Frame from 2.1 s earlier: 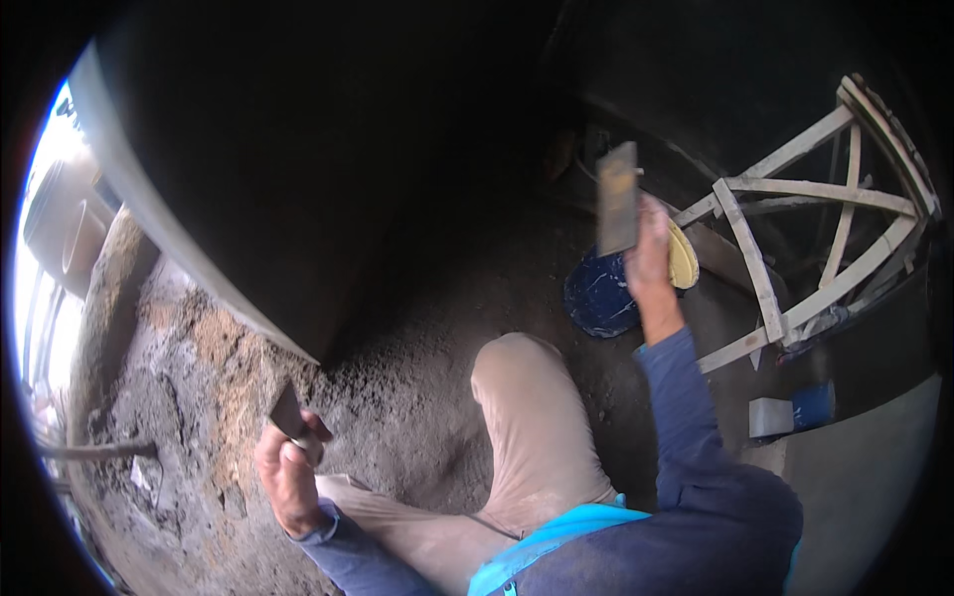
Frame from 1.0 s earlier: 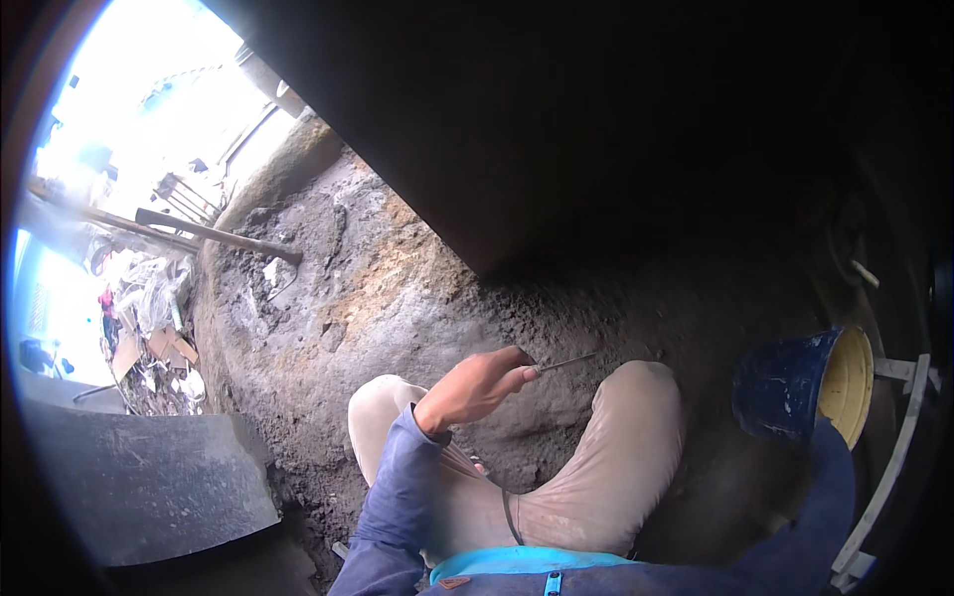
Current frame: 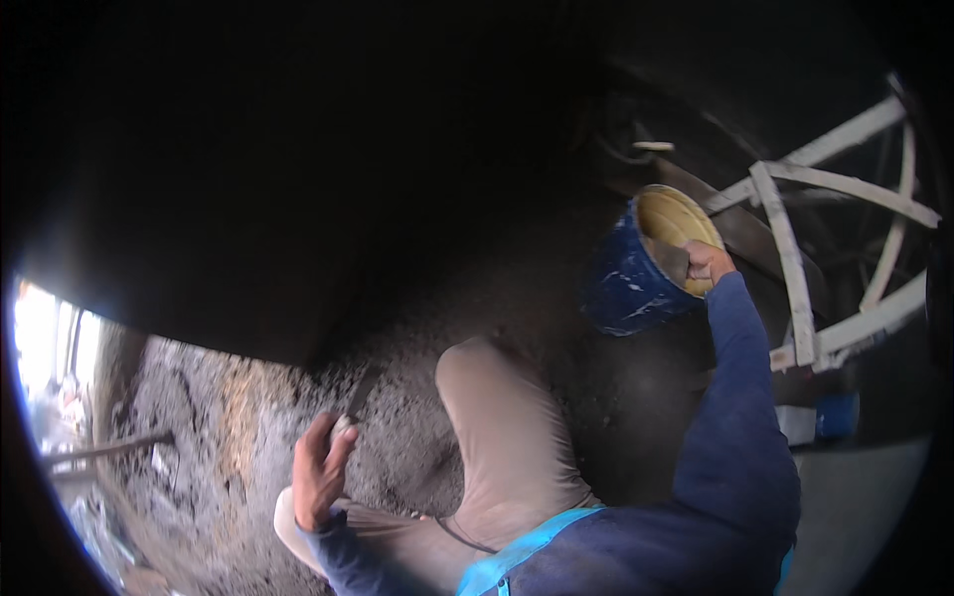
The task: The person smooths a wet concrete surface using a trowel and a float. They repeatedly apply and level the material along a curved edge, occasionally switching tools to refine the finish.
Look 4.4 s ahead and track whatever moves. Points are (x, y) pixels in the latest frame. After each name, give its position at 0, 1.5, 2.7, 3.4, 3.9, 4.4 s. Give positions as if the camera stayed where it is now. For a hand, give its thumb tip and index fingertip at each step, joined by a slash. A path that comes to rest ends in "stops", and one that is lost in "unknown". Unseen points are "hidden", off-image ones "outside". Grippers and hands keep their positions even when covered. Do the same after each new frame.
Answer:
rectangular plastering trowel: (669, 261) (339, 357) (384, 381) (320, 386) (328, 371) (321, 376)
wooden-handled putty knife: (355, 405) (330, 373) hidden (381, 369) (387, 368) (389, 370)
left hand: (357, 428)/(350, 426) (350, 407)/(320, 381) (340, 393)/(371, 369) (304, 386)/(305, 378) (308, 371)/(310, 364) (297, 377)/(300, 371)
right hand: (677, 251)/(669, 255) (378, 390)/(377, 385) (407, 381)/(390, 380) (374, 336)/(383, 367) (381, 336)/(387, 365) (382, 341)/(389, 370)

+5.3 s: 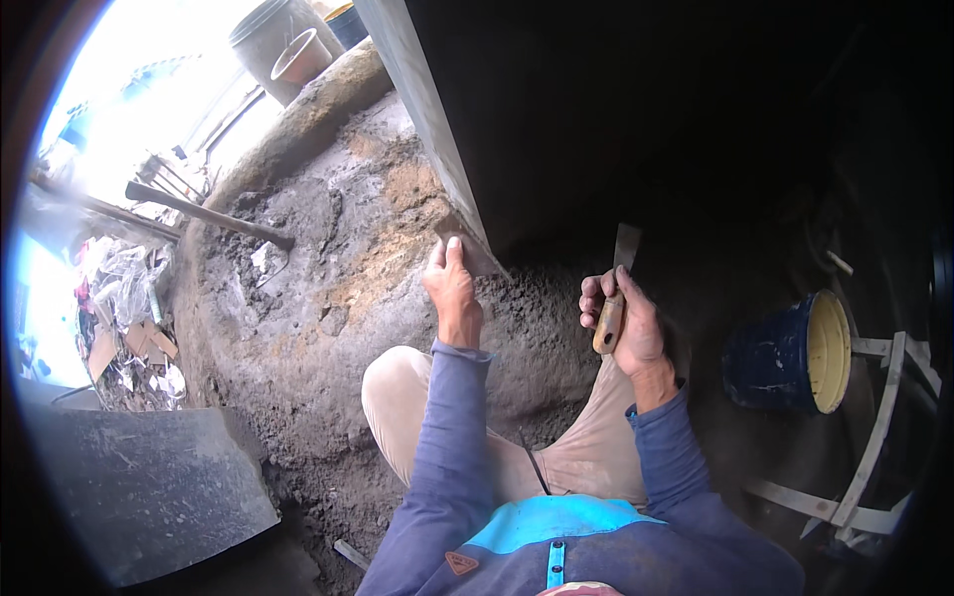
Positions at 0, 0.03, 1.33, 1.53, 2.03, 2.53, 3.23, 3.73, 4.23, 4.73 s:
rectangular plastering trowel: (468, 249) (463, 245) (469, 260) (489, 261) (480, 258) (499, 261) (655, 314) (619, 295) (554, 236) (534, 229)
wooden-handled putty knife: (616, 294) (611, 287) (609, 289) (617, 287) (619, 287) (582, 273) (566, 299) (549, 286) (355, 278) (356, 289)
left hand: (461, 236)/(465, 229) (456, 241)/(460, 235) (454, 248)/(460, 245) (463, 251)/(465, 247) (453, 246)/(457, 242) (470, 258)/(491, 251) (558, 295)/(545, 260) (529, 273)/(557, 280) (336, 270)/(360, 255) (321, 284)/(349, 261)
right hand: (629, 266)/(617, 293) (624, 264)/(612, 291) (621, 264)/(610, 290) (624, 263)/(612, 288) (623, 261)/(612, 288) (590, 276)/(583, 258) (643, 294)/(617, 321) (619, 292)/(585, 300) (543, 255)/(555, 237) (526, 240)/(535, 229)

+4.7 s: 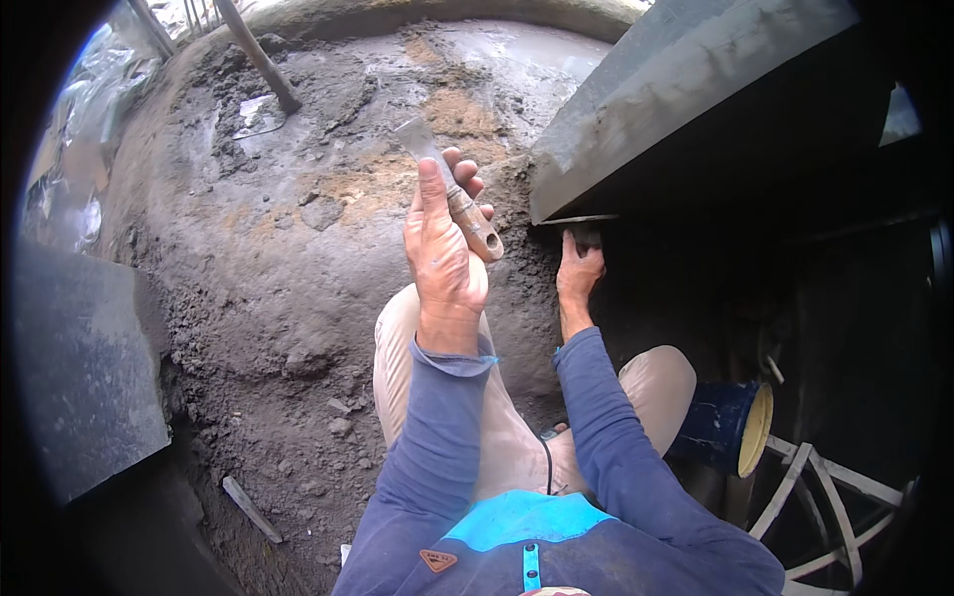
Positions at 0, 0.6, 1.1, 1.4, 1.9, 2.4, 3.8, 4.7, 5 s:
rectangular plastering trowel: (580, 225) (585, 212) (585, 221) (604, 207) (606, 191) (614, 189) (623, 271) (537, 179) (518, 190)
wooden-handled putty knife: (453, 194) (459, 191) (457, 191) (449, 195) (447, 193) (455, 191) (644, 291) (661, 301) (655, 293)
left hand: (423, 164)/(451, 157) (426, 163)/(453, 156) (427, 165)/(452, 158) (414, 171)/(438, 162) (426, 166)/(450, 161) (429, 163)/(452, 159) (585, 233)/(587, 217) (521, 186)/(514, 165) (501, 205)/(500, 181)
right hand: (569, 231)/(580, 226) (577, 219)/(587, 213) (572, 228)/(580, 228) (585, 214)/(591, 213) (602, 205)/(606, 206) (608, 203)/(616, 203) (647, 288)/(632, 280) (672, 285)/(658, 285) (669, 278)/(655, 279)

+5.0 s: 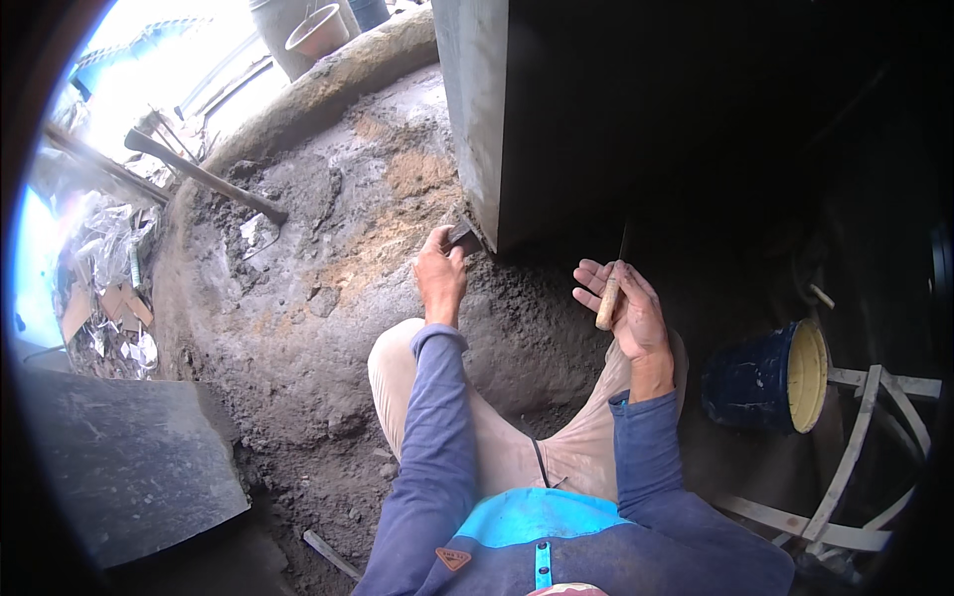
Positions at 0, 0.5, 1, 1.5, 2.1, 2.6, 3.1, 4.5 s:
rectangular plastering trowel: (470, 228) (485, 224) (386, 127) (422, 267) (459, 571) hidden hidden (823, 248)
wooden-handled putty knife: (614, 283) (625, 284) (622, 283) (619, 312) (707, 523) (759, 540) (794, 548) (835, 445)
left hand: (458, 248)/(451, 226) (467, 230)/(463, 211) (348, 144)/(334, 120) (352, 286)/(356, 286) (352, 446)/(402, 445) (637, 517)/(663, 495) unknown
right hand: (624, 262)/(609, 269) (635, 264)/(623, 270) (636, 260)/(621, 264) (619, 304)/(603, 302) (705, 519)/(696, 525) (744, 583)/(736, 591) (788, 549)/(774, 553) (796, 487)/(777, 502)

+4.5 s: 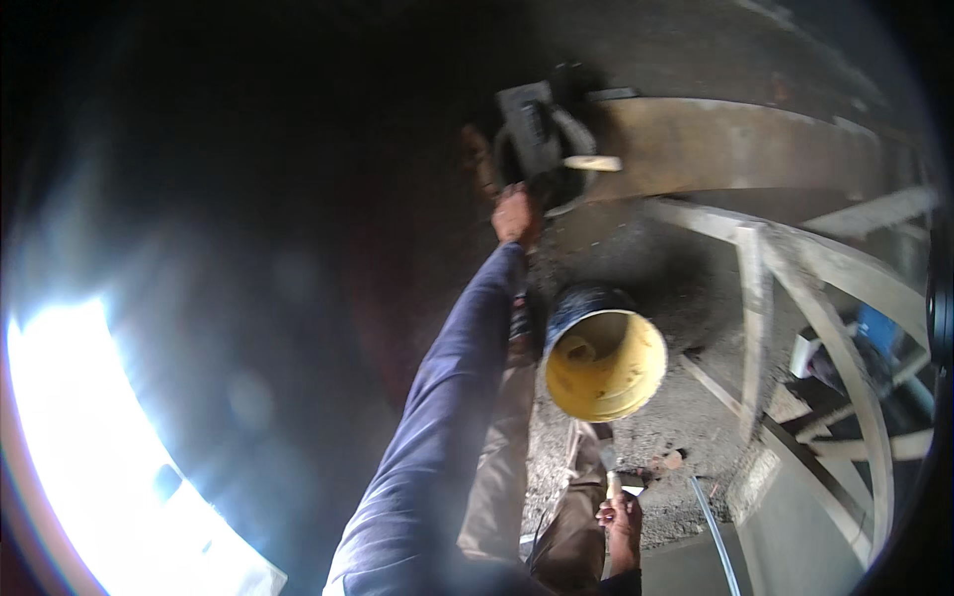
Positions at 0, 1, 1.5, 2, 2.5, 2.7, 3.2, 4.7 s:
wooden-handled putty knife: (614, 489) hidden hidden hidden hidden hidden hidden (219, 469)
left hand: (536, 200)/(529, 192) (474, 400)/(475, 383) (460, 442)/(460, 431) (599, 562)/(619, 523) (384, 402)/(385, 386) (375, 383)/(383, 377) (375, 365)/(384, 358) (430, 513)/(442, 500)

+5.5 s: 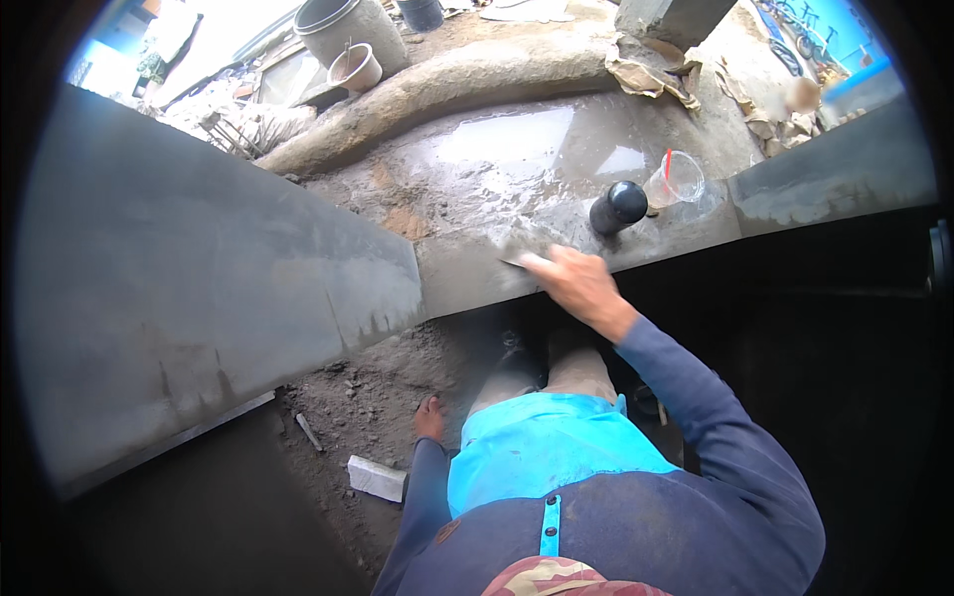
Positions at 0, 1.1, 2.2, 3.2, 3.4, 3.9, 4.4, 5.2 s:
wooden-handled putty knife: (522, 262) (436, 240) (455, 291) (452, 256) (452, 305) (453, 276) (455, 290) (452, 335)
left hand: (431, 396)/(437, 396) (437, 406)/(436, 400) (238, 477)/(142, 455) (233, 476)/(143, 433) (230, 469)/(147, 436) (222, 457)/(151, 450) unknown
right hand: (544, 268)/(527, 259) (456, 236)/(451, 243) (474, 291)/(459, 290) (466, 273)/(451, 270) (475, 300)/(458, 303) (471, 271)/(477, 272) (476, 302)/(460, 277) (458, 362)/(458, 350)

